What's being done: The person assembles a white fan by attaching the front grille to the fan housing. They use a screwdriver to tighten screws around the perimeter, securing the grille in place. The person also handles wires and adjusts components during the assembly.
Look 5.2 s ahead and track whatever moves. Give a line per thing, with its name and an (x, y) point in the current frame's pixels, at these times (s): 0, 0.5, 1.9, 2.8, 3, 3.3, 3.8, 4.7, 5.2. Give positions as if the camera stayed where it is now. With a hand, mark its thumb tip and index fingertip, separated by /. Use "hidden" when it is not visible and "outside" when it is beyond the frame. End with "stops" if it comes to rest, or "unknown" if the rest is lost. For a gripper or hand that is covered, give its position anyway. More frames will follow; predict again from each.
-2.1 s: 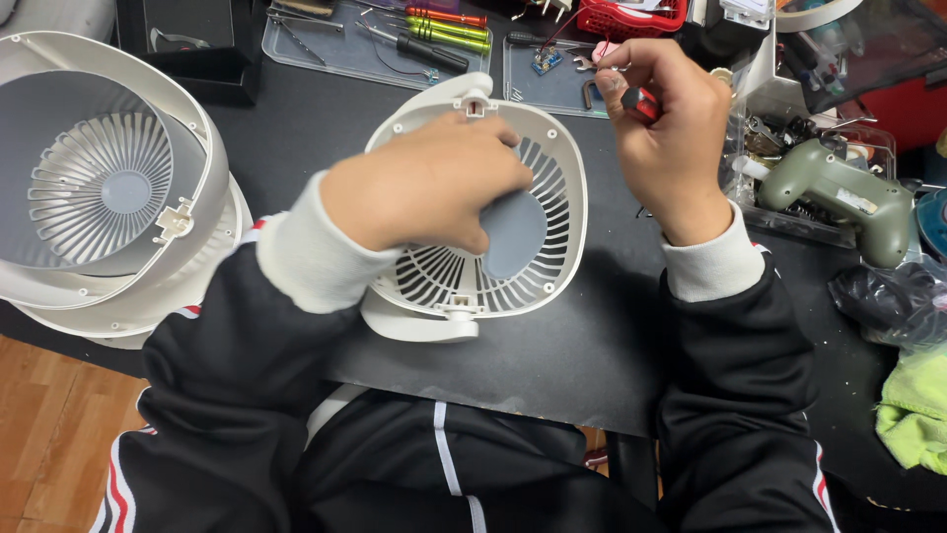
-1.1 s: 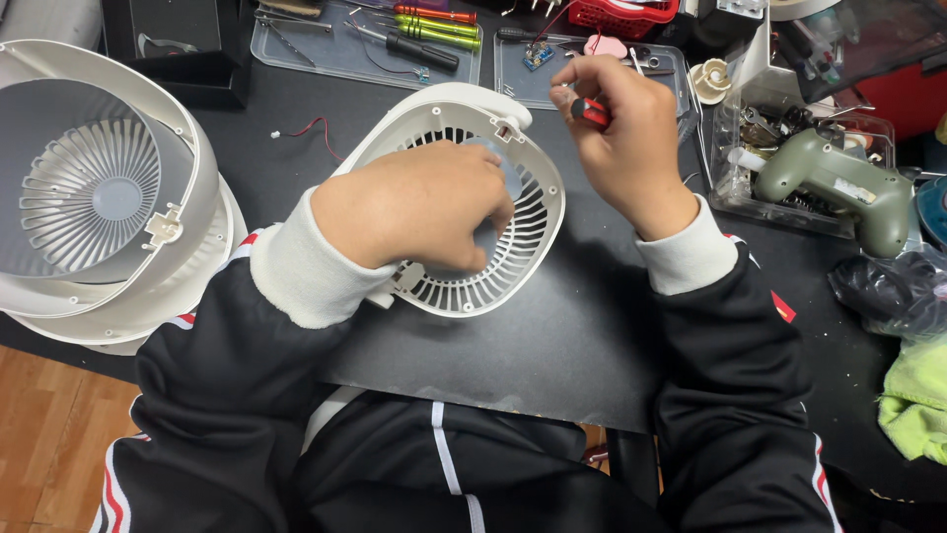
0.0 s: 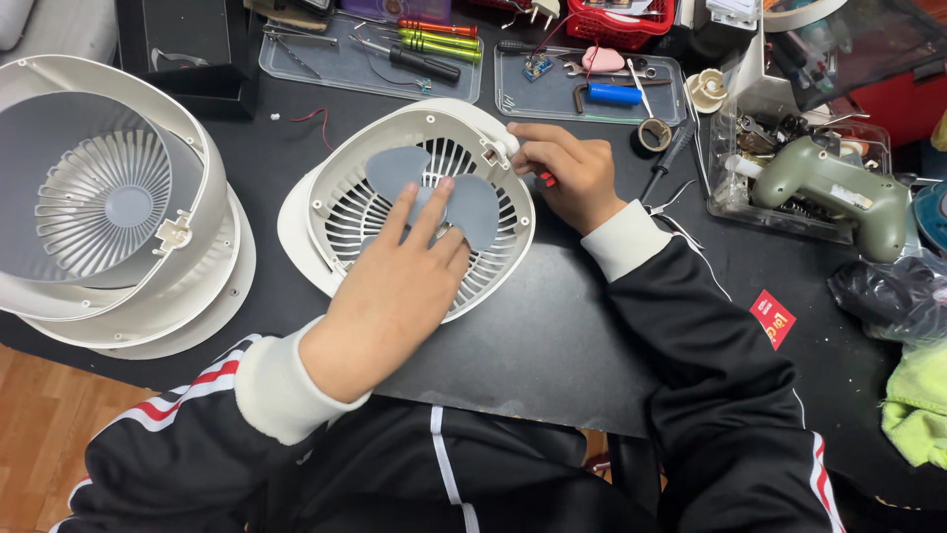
white fan grille housing with gray blades: (414, 210) (393, 208) (365, 212) (354, 204) (345, 208) stops
red-handled screwdriver: (545, 178) (531, 196) (524, 204) (536, 124) (516, 75) (496, 59) (497, 57) (507, 61) (509, 61)
left hand: (447, 270)/(457, 245) (449, 262)/(433, 251) (424, 280)/(414, 269) (406, 269)/(389, 255) (409, 267)/(400, 245) (406, 268)/(402, 252) (406, 270)/(391, 250) (404, 272)/(394, 251) (396, 271)/(400, 251)
right hand: (533, 146)/(521, 165) (517, 164)/(513, 178) (494, 176)/(503, 183) (543, 124)/(526, 118) (534, 88)/(527, 79) (529, 78)/(518, 67) (514, 67)/(519, 68) (519, 73)/(526, 68) (526, 76)/(519, 64)

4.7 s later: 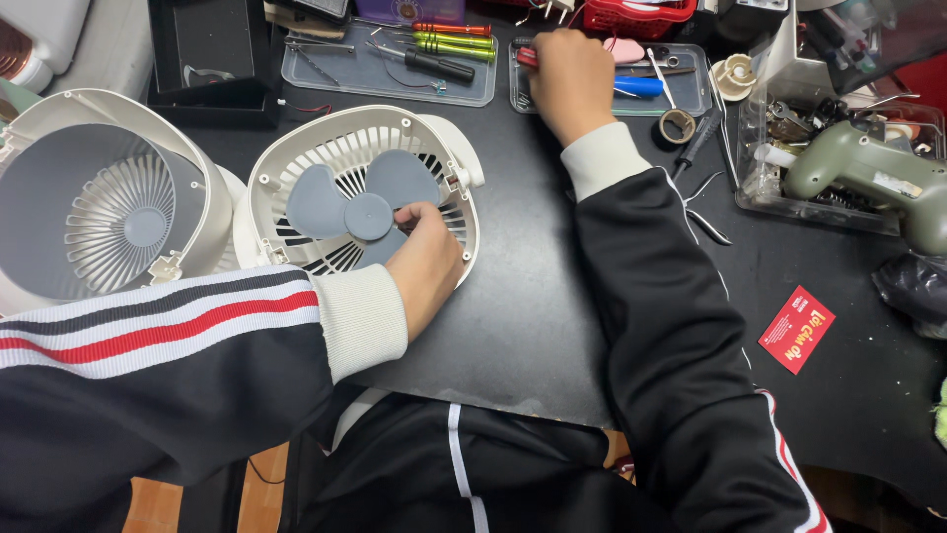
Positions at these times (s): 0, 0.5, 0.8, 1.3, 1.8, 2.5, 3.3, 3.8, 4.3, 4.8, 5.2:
red-handled screwdriver: (527, 58) (529, 58) (530, 61) (495, 101) (509, 157) (513, 163) stops
left hand: (426, 272)/(416, 252) (418, 272)/(423, 252) (419, 271)/(420, 252) (428, 275)/(416, 261) (433, 275)/(418, 271) (431, 271)/(420, 270) (429, 274)/(419, 269) (446, 242)/(444, 251) (429, 248)/(449, 240) (411, 277)/(398, 295) (391, 282)/(384, 281)
right hand: (539, 69)/(546, 64) (546, 73)/(539, 60) (544, 75)/(543, 69) (476, 89)/(460, 78) (480, 134)/(462, 121) (483, 136)/(468, 128) stops

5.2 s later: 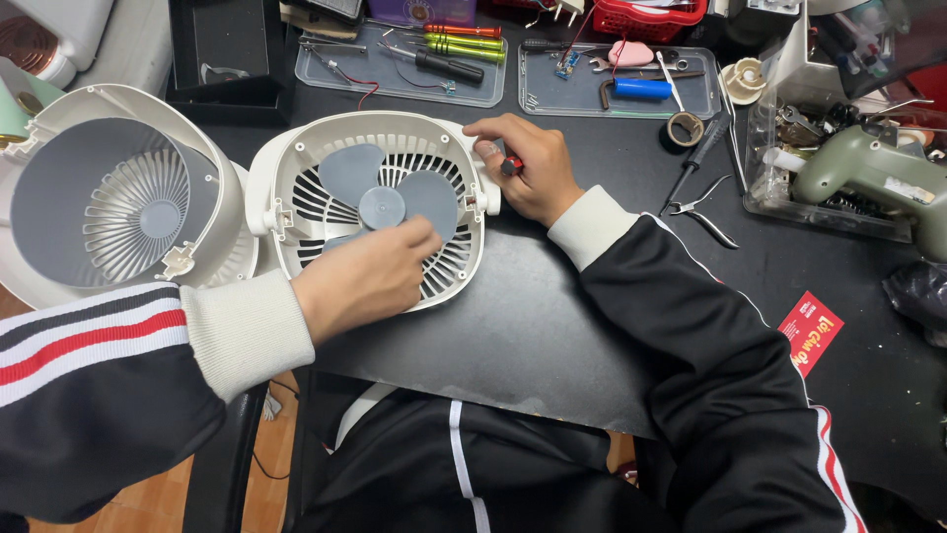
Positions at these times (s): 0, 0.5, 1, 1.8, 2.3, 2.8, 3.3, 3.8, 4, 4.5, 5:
white fan grille housing with gray blades: (379, 209) (375, 209) (376, 208) (374, 207) (373, 205) (374, 208) (369, 202) (373, 201) (372, 214) (404, 233) (416, 231)
left hand: (391, 275)/(383, 274) (387, 279)/(384, 264) (390, 273)/(381, 265) (413, 268)/(407, 278) (431, 257)/(424, 271) (430, 355)/(421, 350) (424, 325)/(423, 313) (516, 255)/(506, 255) (484, 106)/(495, 104) (515, 54)/(517, 60) (518, 53)/(530, 62)
right hand: (482, 139)/(468, 130) (481, 142)/(467, 134) (480, 140)/(466, 133) (479, 141)/(465, 134) (478, 139)/(464, 132) (479, 140)/(465, 134) (477, 140)/(462, 135) (478, 142)/(468, 139) (492, 160)/(500, 156) (486, 149)/(475, 150) (490, 150)/(477, 154)

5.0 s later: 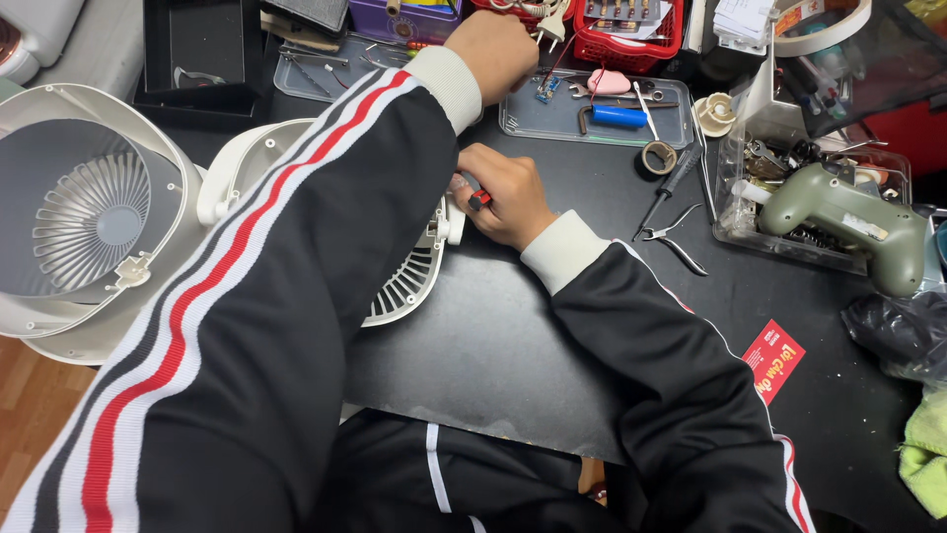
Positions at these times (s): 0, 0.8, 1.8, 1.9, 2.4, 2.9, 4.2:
white fan grille housing with gray blades: (388, 252) (381, 253) (349, 223) (363, 230) (466, 221) (488, 216) (501, 217)
red-handled screwdriver: (479, 198) (479, 198) (476, 280) (482, 283) (587, 284) (624, 247) (645, 213)
left hand: (500, 77)/(511, 87) (476, 45)/(487, 63) (426, 86)/(399, 60) (439, 105)/(419, 73) (478, 136)/(451, 110) (418, 165)/(430, 106) (402, 170)/(452, 126)
right hand: (465, 174)/(452, 178) (457, 172)/(437, 169) (444, 271)/(439, 246) (451, 269)/(452, 252) (556, 258)/(556, 246) (597, 217)/(601, 198) (597, 204)/(604, 193)

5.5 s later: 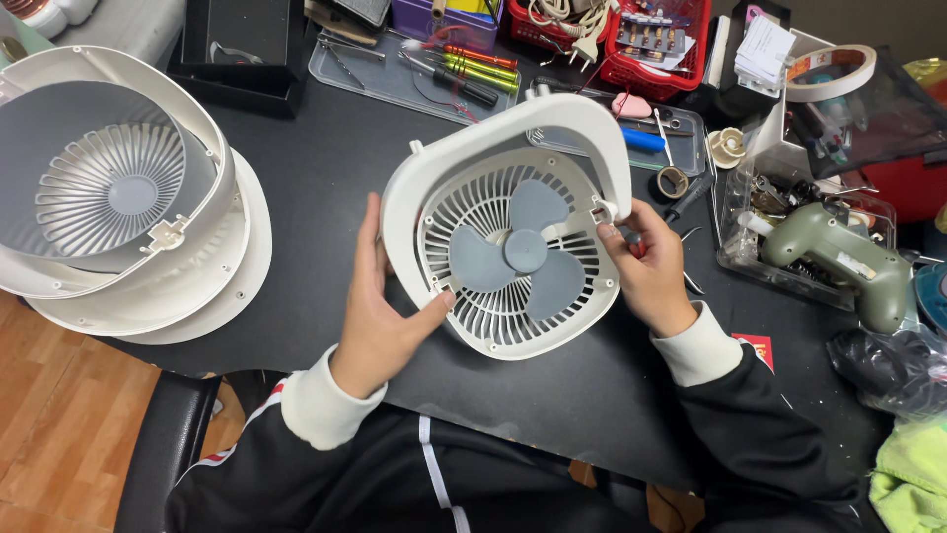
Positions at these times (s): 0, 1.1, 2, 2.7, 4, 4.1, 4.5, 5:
white fan grille housing with gray blades: (518, 244) (491, 253) (514, 303) (538, 294) (486, 318) (490, 318) (552, 239) (565, 228)
red-handled screwdriver: (638, 246) (641, 256) (638, 251) (643, 240) (629, 161) (665, 164) (816, 222) (695, 261)
left hand: (454, 298)/(372, 196) (371, 288)/(417, 274) (408, 249)/(407, 216) (481, 196)/(487, 196) (459, 196)/(525, 181) (463, 196)/(530, 179) (464, 172)/(512, 103) (473, 188)/(512, 113)
right hand: (601, 226)/(604, 204) (599, 257)/(594, 199) (607, 248)/(608, 196) (614, 253)/(615, 193) (594, 182)/(589, 103) (659, 185)/(625, 112) (792, 257)/(809, 210) (658, 290)/(712, 269)

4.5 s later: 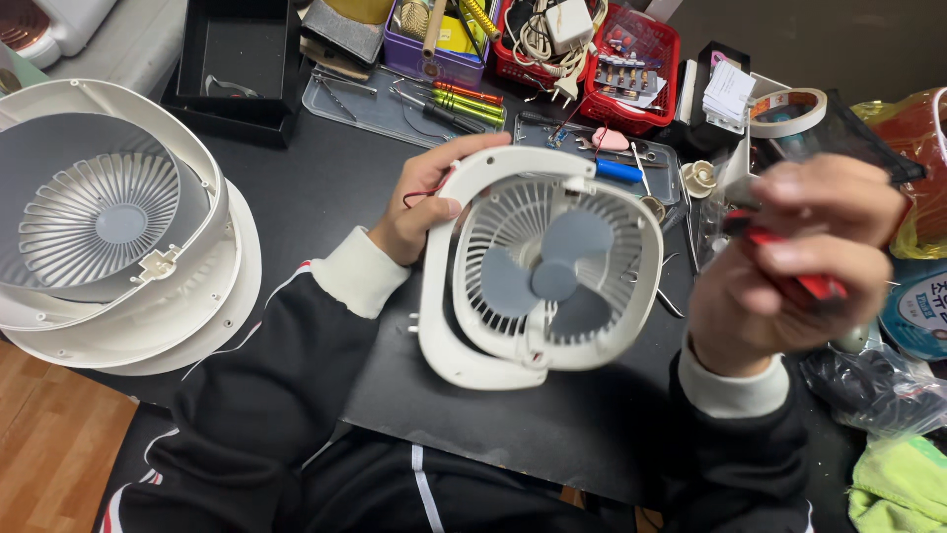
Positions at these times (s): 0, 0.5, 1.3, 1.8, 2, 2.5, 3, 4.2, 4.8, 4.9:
white fan grille housing with gray blades: (542, 269) (554, 260) (557, 260) (555, 255) (557, 280) (555, 293) (553, 316) (543, 316) (541, 324) (541, 324)
red-handled screwdriver: (781, 259) (677, 292) (771, 251) (751, 143) (702, 140) (601, 194) (575, 207) (665, 237) (616, 224) (612, 222)
left hand: (457, 206)/(501, 141) (467, 221)/(502, 150) (471, 230)/(504, 157) (463, 195)/(491, 148) (474, 206)/(498, 173) (473, 214)/(486, 198) (482, 201)/(479, 223) (510, 223)/(513, 219) stops
right hand: (762, 291)/(775, 247) (644, 319)/(692, 299) (740, 255)/(813, 251) (719, 137)/(733, 122) (677, 130)/(675, 118) (577, 209)/(582, 191) (560, 228)/(561, 209) (636, 269)/(679, 231) (579, 255)/(628, 213) (578, 254)/(622, 210)

